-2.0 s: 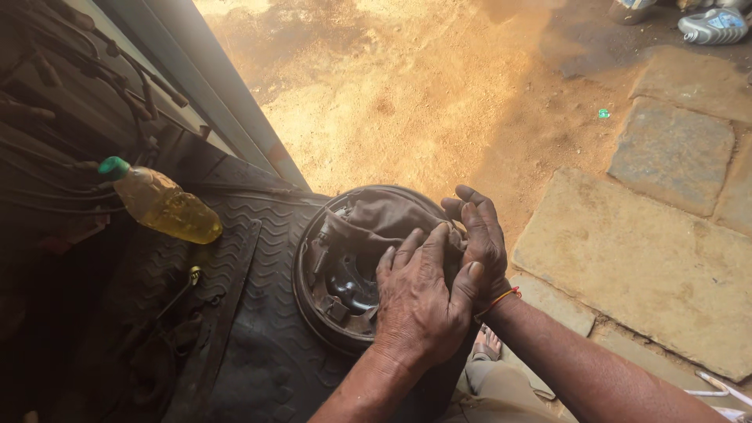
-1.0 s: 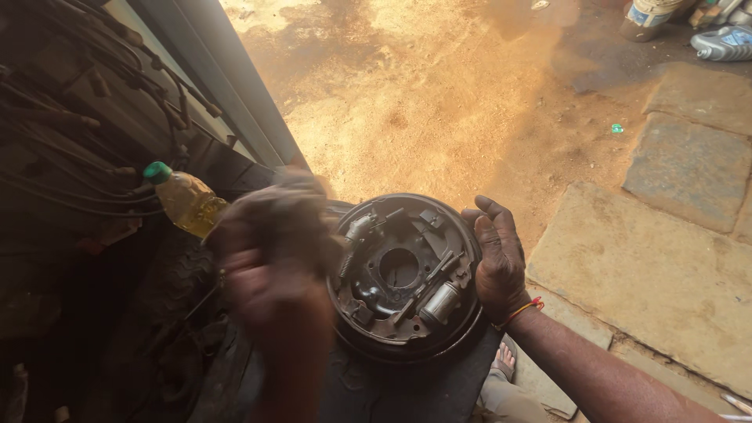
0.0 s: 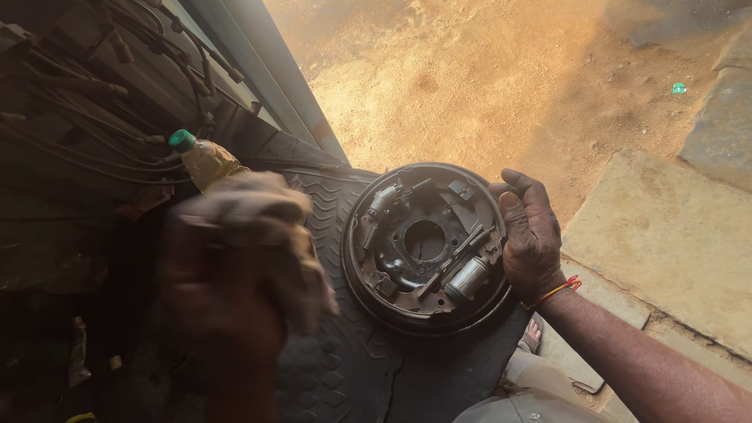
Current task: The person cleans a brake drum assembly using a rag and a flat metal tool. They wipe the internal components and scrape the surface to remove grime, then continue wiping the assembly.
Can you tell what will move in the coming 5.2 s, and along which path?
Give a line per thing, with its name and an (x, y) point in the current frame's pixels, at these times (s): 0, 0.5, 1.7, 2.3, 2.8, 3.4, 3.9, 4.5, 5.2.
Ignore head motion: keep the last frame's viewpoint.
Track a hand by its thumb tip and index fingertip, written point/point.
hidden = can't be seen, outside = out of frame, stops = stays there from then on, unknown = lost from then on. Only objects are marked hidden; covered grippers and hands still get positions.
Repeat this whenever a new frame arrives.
dirty grey-brown rag: (270, 235) (378, 239) (393, 218) (386, 241) (386, 242) (402, 224) (483, 121) (452, 222) (447, 261)
left hand: (256, 221)/(274, 209) (451, 272)/(426, 225) (471, 251)/(429, 197) (470, 247)/(455, 219) (453, 257)/(446, 248) (381, 210)/(393, 197) (344, 233)/(328, 214) (374, 250)/(354, 231) (375, 251)/(364, 241)
right hand: (505, 196)/(502, 176) (504, 199)/(501, 180) (499, 198)/(493, 182) (499, 198)/(491, 185) (498, 196)/(493, 182) (484, 204)/(488, 171) (494, 187)/(477, 170) (469, 273)/(463, 263) (492, 272)/(473, 294)

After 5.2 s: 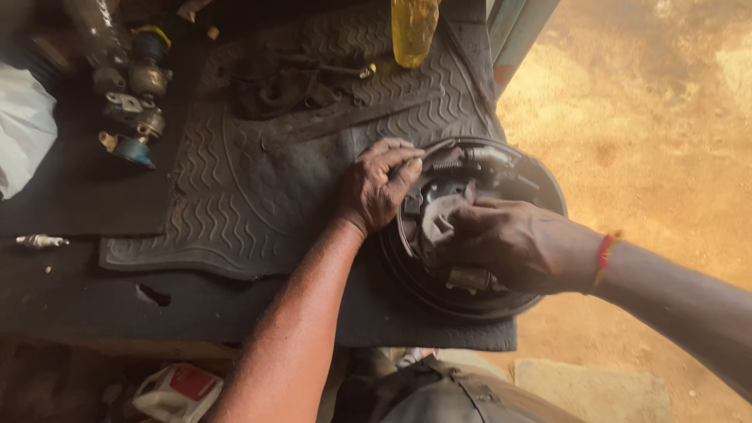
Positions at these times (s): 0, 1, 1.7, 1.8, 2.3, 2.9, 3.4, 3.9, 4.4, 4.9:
dirty grey-brown rag: (447, 221) (437, 209) (487, 202) (472, 209) (489, 215) (445, 219) (441, 202) (448, 216) (447, 166) (462, 186)
left hand: (418, 168)/(421, 157) (420, 164)/(419, 157) (420, 164)/(419, 158) (419, 164)/(418, 159) (418, 166)/(418, 162) (419, 166)/(419, 162) (420, 167)/(421, 163) (415, 158)/(416, 168) (410, 157)/(414, 163) (408, 154)/(415, 154)
right hand: (459, 262)/(432, 255) (453, 242)/(444, 232) (518, 226)/(479, 227) (500, 257)/(458, 250) (495, 256)/(460, 250) (439, 274)/(407, 244) (447, 213)/(441, 212) (484, 212)/(467, 213) (421, 194)/(424, 183) (513, 171)/(492, 169)

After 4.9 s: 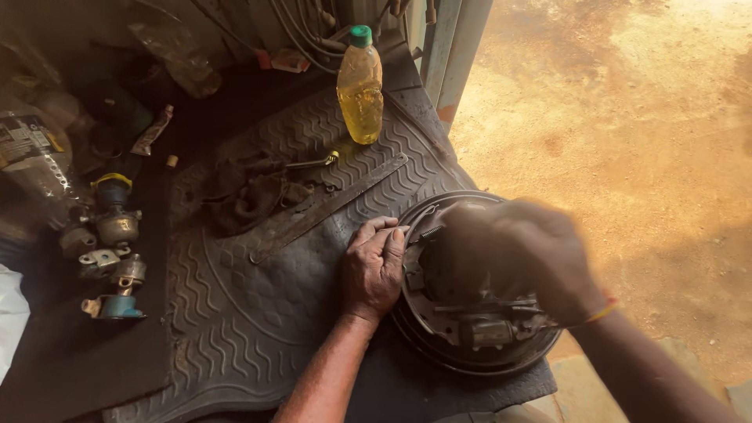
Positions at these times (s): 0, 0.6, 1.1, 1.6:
dirty grey-brown rag: (461, 247) (445, 235) (447, 202) (436, 243)
right hand: (503, 223)/(482, 223) (421, 229)/(429, 219) (410, 239)/(417, 220) (424, 227)/(430, 226)

